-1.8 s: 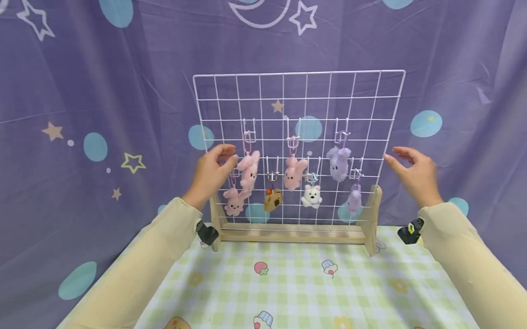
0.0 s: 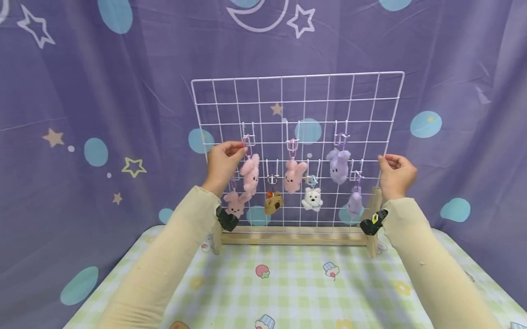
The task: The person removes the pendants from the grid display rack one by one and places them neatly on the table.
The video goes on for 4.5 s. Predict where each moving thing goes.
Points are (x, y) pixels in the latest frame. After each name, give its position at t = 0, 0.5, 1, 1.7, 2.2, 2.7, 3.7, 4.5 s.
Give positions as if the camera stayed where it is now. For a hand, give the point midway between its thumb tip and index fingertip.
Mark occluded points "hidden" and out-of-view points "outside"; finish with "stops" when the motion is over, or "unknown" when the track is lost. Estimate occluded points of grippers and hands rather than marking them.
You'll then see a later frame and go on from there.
pink plush bunny pendant: (250, 174) (245, 172) (243, 173) (248, 177) (257, 191) (269, 205) (305, 239) (334, 264)
left hand: (240, 147) (238, 143) (235, 135) (236, 136) (247, 148) (263, 163) (302, 201) (335, 229)

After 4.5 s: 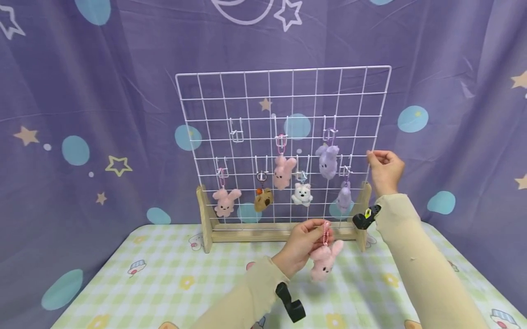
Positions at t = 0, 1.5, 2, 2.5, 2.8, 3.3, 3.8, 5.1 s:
pink plush bunny pendant: (324, 260) (347, 282) (342, 280) (339, 279) (336, 279) (335, 280) (331, 278) (331, 278)
left hand: (325, 226) (346, 242) (337, 239) (333, 239) (330, 240) (320, 241) (312, 244) (299, 242)

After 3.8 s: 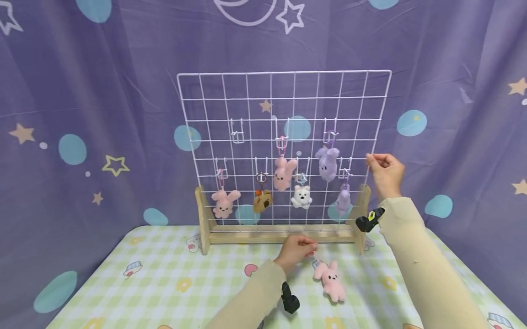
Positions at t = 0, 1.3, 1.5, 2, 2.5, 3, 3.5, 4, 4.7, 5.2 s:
pink plush bunny pendant: (284, 174) (284, 174) (284, 174) (284, 174) (284, 174) (284, 174) (284, 174) (278, 174) (278, 172) (276, 183)
left hand: (311, 246) (298, 244) (292, 229) (275, 180) (272, 159) (272, 149) (275, 147) (273, 141) (272, 137) (272, 143)

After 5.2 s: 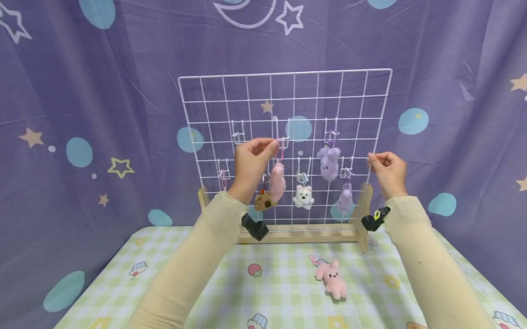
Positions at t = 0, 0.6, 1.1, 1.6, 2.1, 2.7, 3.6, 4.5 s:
pink plush bunny pendant: (278, 183) (280, 204) (277, 223) (278, 244) (285, 266) (296, 287) (301, 280) (293, 277)
left hand: (272, 143) (274, 167) (271, 192) (273, 217) (280, 237) (291, 260) (301, 252) (285, 248)

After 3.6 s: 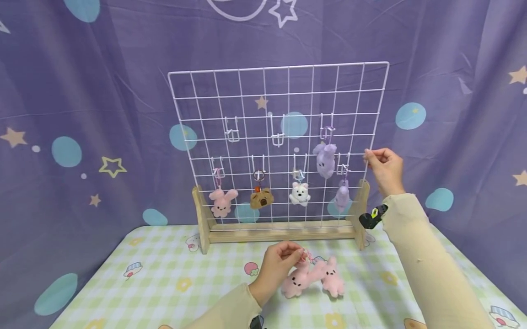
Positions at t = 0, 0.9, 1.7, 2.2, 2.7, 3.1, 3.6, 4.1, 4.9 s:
pink plush bunny pendant: (297, 280) (289, 277) (284, 275) stops
left hand: (297, 251) (281, 247) (274, 245) (271, 242) (266, 234) (274, 215) (294, 188) (311, 164) (316, 133)

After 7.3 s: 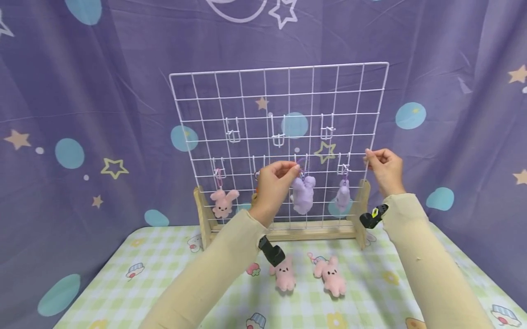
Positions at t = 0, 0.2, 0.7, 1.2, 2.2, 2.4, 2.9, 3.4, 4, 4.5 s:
purple plush bunny pendant: (303, 195) (294, 199) (278, 218) (279, 247) (258, 284) (258, 287) (260, 283) (261, 277) (259, 275) (259, 271)
left hand: (294, 167) (287, 175) (270, 195) (267, 223) (245, 262) (245, 265) (247, 260) (248, 255) (246, 249) (248, 248)

